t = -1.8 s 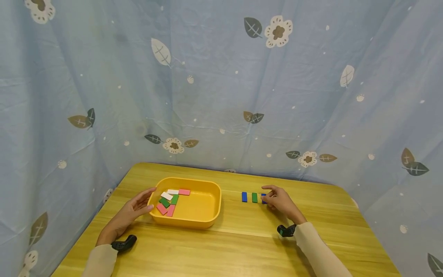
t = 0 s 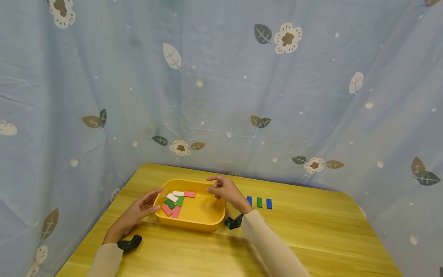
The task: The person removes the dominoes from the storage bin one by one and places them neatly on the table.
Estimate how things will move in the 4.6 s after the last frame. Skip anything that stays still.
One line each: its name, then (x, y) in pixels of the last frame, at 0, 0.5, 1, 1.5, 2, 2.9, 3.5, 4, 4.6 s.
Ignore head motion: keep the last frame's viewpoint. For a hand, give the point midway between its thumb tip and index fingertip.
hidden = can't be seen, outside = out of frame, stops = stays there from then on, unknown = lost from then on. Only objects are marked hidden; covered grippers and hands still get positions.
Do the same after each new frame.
pink domino: (190, 194) (190, 194) (190, 194) (188, 194) (188, 198) (188, 200) (193, 196) (209, 189) (235, 186)
right hand: (204, 185) (193, 182) (191, 187) (189, 196) (189, 200) (185, 202) (191, 198) (207, 190) (233, 188)

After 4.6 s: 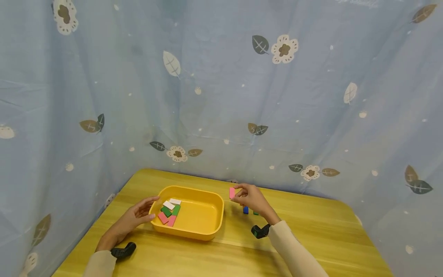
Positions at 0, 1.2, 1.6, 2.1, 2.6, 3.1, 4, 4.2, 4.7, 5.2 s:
pink domino: (232, 192) (267, 204) (275, 208) (277, 210) (275, 209) (276, 211) hidden hidden (276, 212) (276, 212)
right hand: (230, 194) (266, 206) (274, 210) (275, 212) (274, 211) (275, 212) (253, 194) (243, 191) (220, 189) (197, 194)

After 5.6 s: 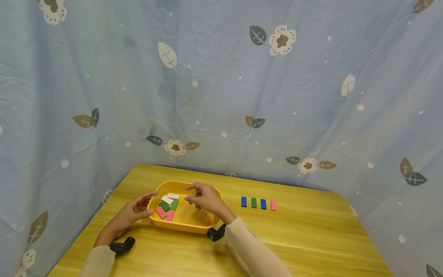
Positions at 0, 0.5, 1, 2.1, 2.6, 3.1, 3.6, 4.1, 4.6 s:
green domino: (174, 205) (174, 205) (174, 205) (175, 203) (176, 202) (177, 203) (186, 199) (200, 197) (215, 195)
right hand: (182, 195) (170, 204) (168, 209) (174, 205) (173, 205) (175, 205) (183, 201) (198, 199) (214, 197)

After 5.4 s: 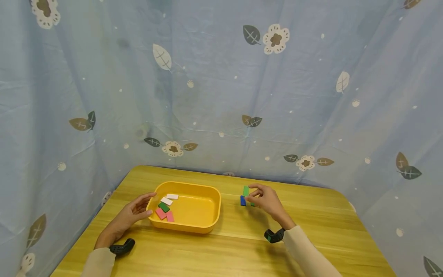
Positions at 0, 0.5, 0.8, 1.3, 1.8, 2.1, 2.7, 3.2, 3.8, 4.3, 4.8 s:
green domino: (246, 191) (266, 197) (273, 199) (281, 202) stops
right hand: (244, 193) (264, 198) (272, 200) (280, 204) (282, 204) (281, 205) (278, 198) (256, 188) (229, 186) (207, 192) (190, 197)

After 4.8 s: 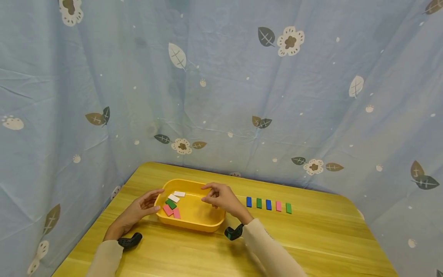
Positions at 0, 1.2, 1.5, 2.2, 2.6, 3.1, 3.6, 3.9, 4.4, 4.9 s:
pink domino: (176, 213) (176, 213) (177, 212) (177, 213) (177, 207) (183, 204) (195, 202) (203, 202) (217, 198) (234, 200)
right hand: (199, 195) (175, 213) (175, 214) (176, 216) (175, 210) (182, 205) (194, 203) (201, 203) (216, 198) (233, 201)

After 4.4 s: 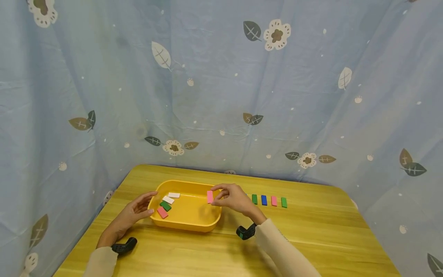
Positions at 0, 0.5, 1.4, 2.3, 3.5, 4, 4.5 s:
pink domino: (210, 197) (227, 199) (246, 212) (245, 213) stops
right hand: (208, 198) (226, 200) (245, 212) (244, 214) (228, 193) (203, 188) (188, 188)

